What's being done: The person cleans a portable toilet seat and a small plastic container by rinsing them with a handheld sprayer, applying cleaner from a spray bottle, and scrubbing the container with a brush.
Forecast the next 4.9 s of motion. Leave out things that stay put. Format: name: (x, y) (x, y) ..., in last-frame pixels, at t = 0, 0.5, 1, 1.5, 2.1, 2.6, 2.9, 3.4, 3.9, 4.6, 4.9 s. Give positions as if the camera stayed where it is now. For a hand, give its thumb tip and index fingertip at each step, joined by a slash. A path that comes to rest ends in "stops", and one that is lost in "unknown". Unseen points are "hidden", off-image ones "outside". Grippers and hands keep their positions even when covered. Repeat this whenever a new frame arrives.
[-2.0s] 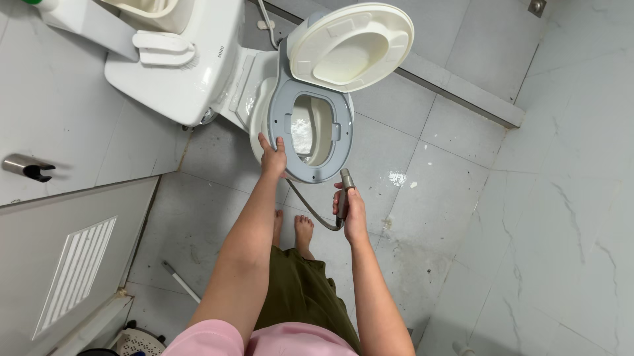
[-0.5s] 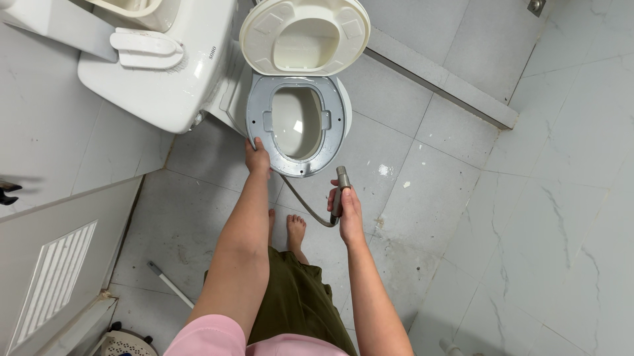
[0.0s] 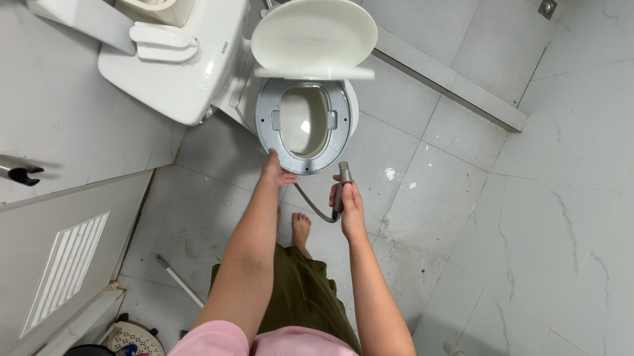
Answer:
grey and white child's potty toilet: (306, 101) (307, 99) (293, 103) stops
metal handheld bidet sprayer: (343, 185) (340, 189) (321, 204) (291, 223) (299, 221) (288, 205) (293, 199) (291, 198) (312, 196) (335, 207) (316, 208)
left hand: (273, 147)/(283, 159) (278, 152)/(284, 158) (283, 155)/(293, 155) (277, 150)/(286, 159) (244, 166)/(252, 164) (233, 179)/(243, 170) (234, 182)/(244, 174) (239, 181)/(248, 174) (246, 181)/(256, 174) (270, 178)/(278, 172) (265, 177)/(272, 171)
right hand: (348, 182)/(334, 178) (346, 187)/(332, 182) (323, 203)/(313, 201) (292, 225)/(289, 228) (298, 223)/(293, 227) (287, 209)/(282, 210) (290, 205)/(285, 204) (288, 203)/(283, 200) (309, 201)/(303, 202) (335, 207)/(327, 211) (317, 210)/(312, 215)

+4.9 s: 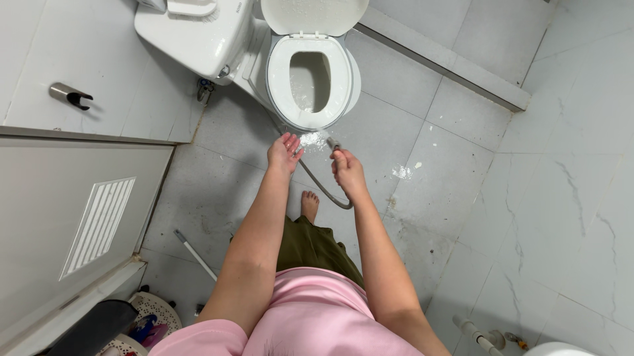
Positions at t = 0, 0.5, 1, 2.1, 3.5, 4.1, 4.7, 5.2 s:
metal handheld bidet sprayer: (336, 151) (317, 149) (315, 121) (329, 117) (318, 132) (301, 141) (311, 132) (329, 148)
left hand: (283, 137)/(289, 134) (280, 137)/(286, 133) (270, 136)/(278, 131) (266, 132)/(273, 127) (262, 123)/(268, 117) (261, 124)/(267, 116) (262, 124)/(269, 117) (272, 137)/(278, 132)
right hand: (337, 152)/(331, 159) (320, 153)/(315, 160) (315, 126)/(310, 129) (324, 125)/(320, 129) (317, 140)/(314, 138) (301, 146)/(299, 136) (309, 140)/(308, 135) (329, 155)/(323, 158)

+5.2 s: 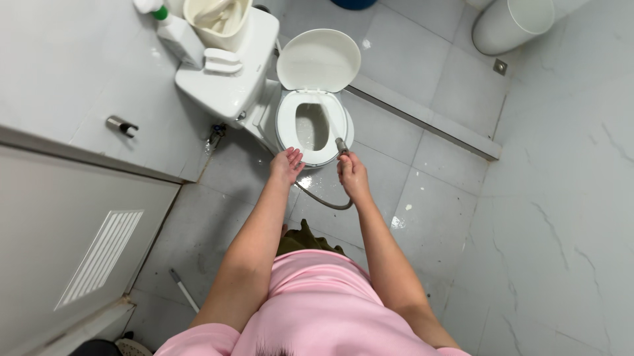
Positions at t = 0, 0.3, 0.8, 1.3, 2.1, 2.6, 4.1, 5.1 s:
grey and white child's potty toilet: (313, 110) (313, 110) (341, 85) (338, 71) (326, 89) (328, 89) (328, 88) (316, 90)
metal handheld bidet sprayer: (343, 150) (333, 157) (382, 88) (373, 66) (349, 124) (375, 133) (361, 84) (337, 92)
left hand: (288, 152)/(293, 149) (312, 124)/(317, 123) (333, 31)/(331, 59) (322, 76)/(317, 80) (305, 123)/(288, 133) (317, 126)/(289, 132) (313, 127)/(293, 129) (304, 78)/(312, 79)
right hand: (343, 155)/(337, 160) (338, 159)/(332, 167) (386, 88)/(374, 93) (377, 66)/(367, 77) (352, 123)/(347, 131) (376, 134)/(368, 140) (361, 85)/(355, 95) (342, 93)/(341, 108)

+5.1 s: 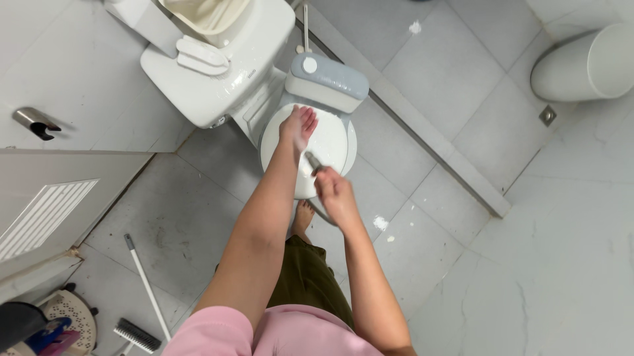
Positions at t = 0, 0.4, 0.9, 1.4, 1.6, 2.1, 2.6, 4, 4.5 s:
metal handheld bidet sprayer: (316, 166) (302, 142) (280, 123) (282, 119) (289, 123) (288, 178) (226, 249) (202, 256) (198, 263)
cream U-shaped seat cushion: (210, 12) (210, 12) (210, 12) outside outside (243, 117) (211, 196) (216, 194) (210, 204)
left hand: (295, 106)/(305, 108) (274, 68)/(279, 84) outside/(228, 3) outside outside (250, 70)/(264, 78) (222, 167)/(231, 173) (202, 183)/(218, 180) (211, 180)/(220, 190)
right hand: (320, 171)/(317, 184) (305, 147)/(295, 149) (279, 126)/(273, 130) (283, 120)/(275, 123) (290, 125)/(281, 125) (289, 190)/(281, 181) (224, 258)/(227, 250) (201, 266)/(206, 259) (200, 273)/(200, 267)

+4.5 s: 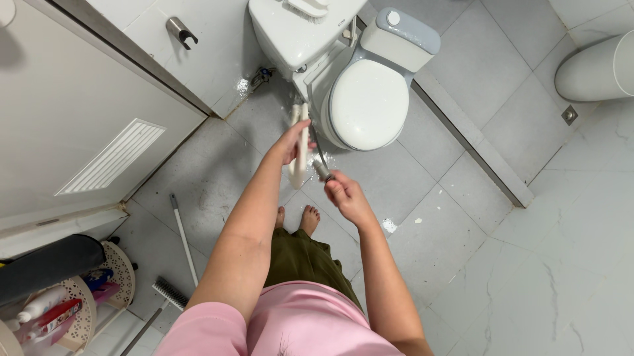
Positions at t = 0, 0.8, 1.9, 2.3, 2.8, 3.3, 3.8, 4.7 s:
metal handheld bidet sprayer: (324, 174) (331, 168) (326, 179) (308, 180) (308, 177) (313, 172) (319, 168) (318, 176)
cream U-shaped seat cushion: (299, 145) (303, 141) (314, 143) (315, 135) (292, 132) (299, 138) (301, 145) (304, 144)
left hand: (306, 121)/(308, 134) (297, 108)/(300, 130) (289, 128)/(305, 135) (287, 121)/(306, 131) (287, 114)/(302, 127) (295, 115)/(307, 122) (305, 124)/(313, 127) (299, 127)/(306, 132)
right hand: (329, 180)/(321, 180) (333, 173)/(325, 172) (323, 186)/(331, 174) (308, 190)/(304, 178) (311, 184)/(305, 175) (315, 180)/(310, 169) (322, 175)/(317, 166) (320, 182)/(315, 175)

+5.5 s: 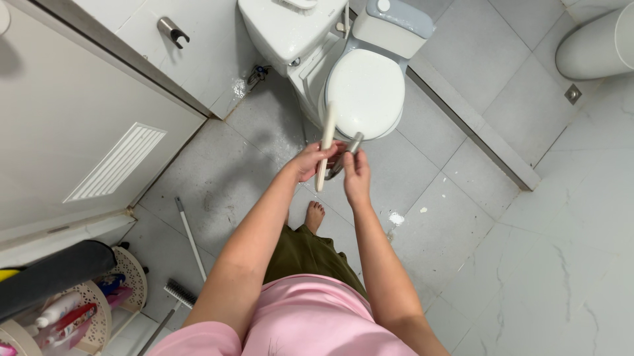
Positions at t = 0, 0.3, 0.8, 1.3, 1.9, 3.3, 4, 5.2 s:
metal handheld bidet sprayer: (350, 152) (366, 147) (371, 174) (361, 168) (359, 173) (326, 148) (332, 162) (411, 157)
cream U-shaped seat cushion: (326, 146) (338, 140) (340, 147) (330, 146) (326, 149) (301, 122) (318, 117) (405, 119)
left hand: (336, 143)/(344, 147) (357, 160)/(359, 153) (361, 178)/(357, 174) (354, 172)/(349, 168) (351, 177)/(342, 176) (293, 93)/(308, 107) (326, 120)/(324, 124) (405, 134)/(402, 122)
right hand: (347, 153)/(344, 147) (368, 149)/(362, 144) (375, 144)/(368, 147) (367, 143)/(369, 152) (375, 133)/(367, 139) (332, 156)/(325, 147) (341, 167)/(332, 164) (395, 156)/(400, 158)

